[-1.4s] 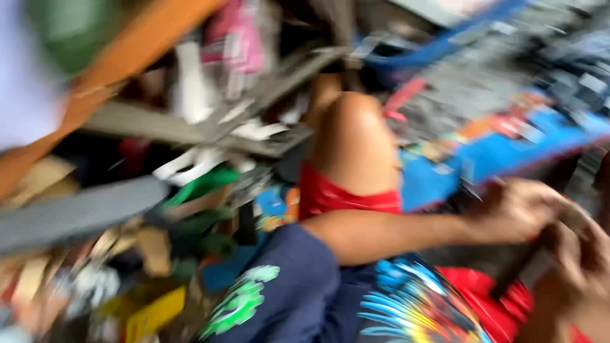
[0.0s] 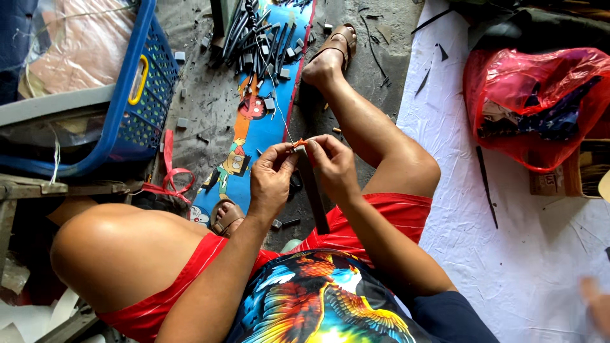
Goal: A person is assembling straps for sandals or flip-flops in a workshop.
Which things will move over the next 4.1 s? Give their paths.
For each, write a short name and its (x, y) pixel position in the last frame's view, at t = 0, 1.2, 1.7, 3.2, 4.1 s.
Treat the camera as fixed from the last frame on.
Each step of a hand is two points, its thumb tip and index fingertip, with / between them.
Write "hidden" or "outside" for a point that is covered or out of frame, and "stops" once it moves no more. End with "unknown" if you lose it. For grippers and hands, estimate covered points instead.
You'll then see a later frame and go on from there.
orange fabric strap: (298, 145) (300, 149) (358, 177) (287, 153) (286, 161)
gray foam strip: (314, 193) (322, 214) hidden hidden (304, 138)
left hand: (298, 152)/(298, 146) (300, 154)/(299, 151) (301, 169)/(301, 163) (285, 141)/(285, 139) (275, 131)/(283, 128)
right hand: (307, 143)/(303, 143) (303, 165)/(304, 152) (326, 181)/(328, 172) (280, 152)/(282, 139) (286, 157)/(281, 151)

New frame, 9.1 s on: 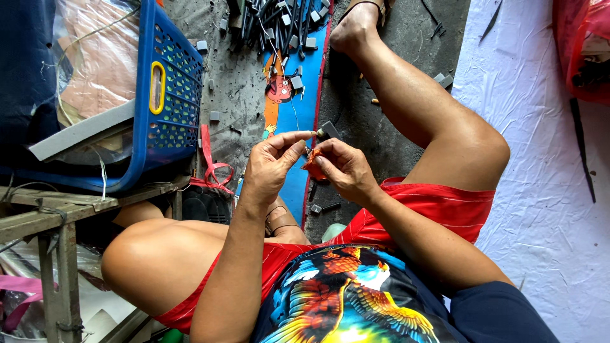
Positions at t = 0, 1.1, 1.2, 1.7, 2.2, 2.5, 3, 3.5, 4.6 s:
orange fabric strap: (315, 166) (329, 189) (331, 189) (324, 195) (308, 187) (310, 186) (307, 188) (300, 191) (306, 190)
gray foam strip: (331, 132) (331, 132) (331, 132) (331, 132) (331, 132) (331, 132) hidden hidden outside
thin wire tool on a cord: (296, 119) (304, 121) (305, 123) (299, 133) (288, 137) (288, 136) (288, 141) (282, 146) (288, 136)
left hand: (306, 141)/(311, 130) (316, 150)/(316, 130) (320, 159)/(315, 132) (318, 172)/(298, 143) (309, 180)/(305, 174) (313, 180)/(308, 168) (310, 183)/(305, 171) (302, 186)/(298, 173) (311, 187)/(310, 178)
right hand: (316, 158)/(312, 155) (314, 192)/(308, 194) (316, 189)/(309, 192) (319, 203)/(318, 208) (328, 146)/(341, 127) (335, 147)/(347, 128) (331, 142)/(336, 136) (328, 170)/(327, 160) outside

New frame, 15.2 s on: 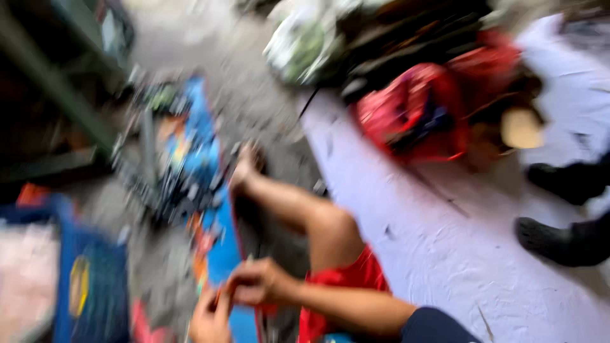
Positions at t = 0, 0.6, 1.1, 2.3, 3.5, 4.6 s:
orange fabric strap: (250, 299) (236, 305) (240, 307) (237, 308) (252, 313) (252, 317)
right hand: (231, 294)/(229, 291) (232, 299)/(231, 286) (241, 305)/(245, 301) (222, 294)/(224, 282) (227, 288)/(230, 289) (228, 289)/(229, 290)

